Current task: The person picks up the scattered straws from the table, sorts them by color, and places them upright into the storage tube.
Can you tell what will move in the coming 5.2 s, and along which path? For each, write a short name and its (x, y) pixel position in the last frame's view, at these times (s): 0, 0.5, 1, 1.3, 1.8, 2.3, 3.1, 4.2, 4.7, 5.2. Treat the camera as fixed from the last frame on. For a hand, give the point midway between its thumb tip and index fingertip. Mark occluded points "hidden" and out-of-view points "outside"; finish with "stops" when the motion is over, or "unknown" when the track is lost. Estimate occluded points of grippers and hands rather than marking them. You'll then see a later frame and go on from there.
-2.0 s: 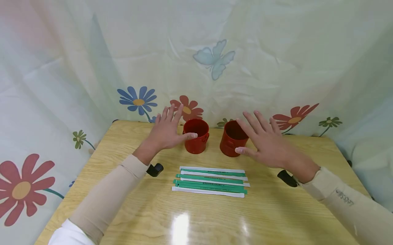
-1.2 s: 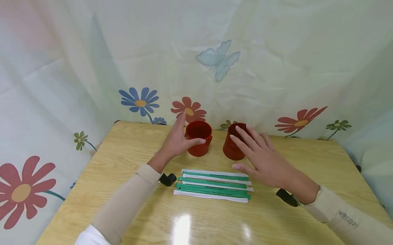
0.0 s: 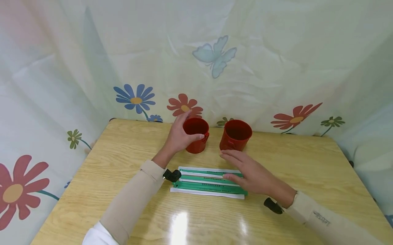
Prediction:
white wrapped straw: (211, 169) (211, 169) (211, 169) (211, 169) (212, 170) (212, 169) (214, 169) (215, 162) (224, 147) (219, 117)
right hand: (231, 167) (234, 172) (235, 173) (238, 171) (238, 171) (239, 171) (246, 176) (248, 174) (242, 166) (228, 145)

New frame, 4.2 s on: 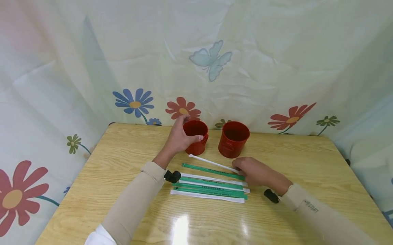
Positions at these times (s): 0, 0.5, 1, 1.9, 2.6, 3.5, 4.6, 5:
white wrapped straw: (214, 163) (222, 148) (217, 118) (195, 90) (190, 99) (191, 123) stops
right hand: (247, 174) (240, 167) (226, 146) (206, 120) (202, 125) (208, 128) (235, 175) unknown

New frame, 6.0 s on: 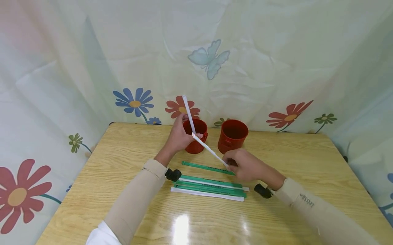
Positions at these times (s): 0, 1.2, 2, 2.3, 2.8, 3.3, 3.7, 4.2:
white wrapped straw: (212, 152) (205, 97) (197, 101) (196, 107) (194, 122) stops
right hand: (235, 167) (212, 118) (207, 120) (206, 123) (208, 127) (217, 160) (231, 188) (233, 197)

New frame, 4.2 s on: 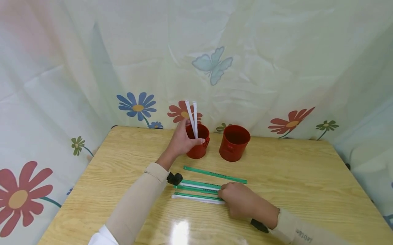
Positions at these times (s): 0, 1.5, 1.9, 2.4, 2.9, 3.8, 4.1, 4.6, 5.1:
white wrapped straw: (208, 201) (211, 119) (207, 99) (202, 95) (198, 107) (194, 125) stops
right hand: (235, 203) (219, 143) (214, 122) (208, 116) (206, 126) (212, 145) (217, 169) (223, 190) (225, 191)

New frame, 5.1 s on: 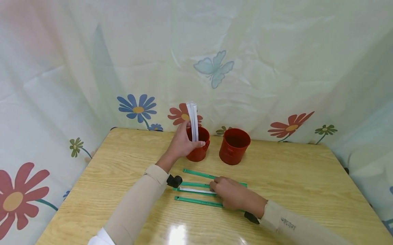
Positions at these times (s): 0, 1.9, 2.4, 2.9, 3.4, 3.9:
white wrapped straw: (213, 193) (214, 129) (210, 109) (209, 104) (201, 115) (193, 125)
right hand: (225, 194) (221, 137) (216, 120) (214, 113) (208, 125) (212, 130)

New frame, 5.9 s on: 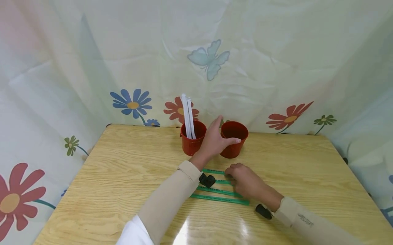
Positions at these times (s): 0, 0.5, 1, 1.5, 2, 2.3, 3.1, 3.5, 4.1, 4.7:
green wrapped straw: (217, 182) (219, 180) (232, 179) (268, 142) (255, 98) (243, 102) (233, 121) stops
green wrapped straw: (213, 171) (213, 171) (213, 171) (213, 171) (213, 171) (213, 171) (213, 171) (213, 171) (218, 177) (237, 175)
right hand: (238, 179) (241, 184) (266, 188) (265, 170) (250, 130) (245, 130) (248, 141) (239, 170) (239, 181) (266, 182)

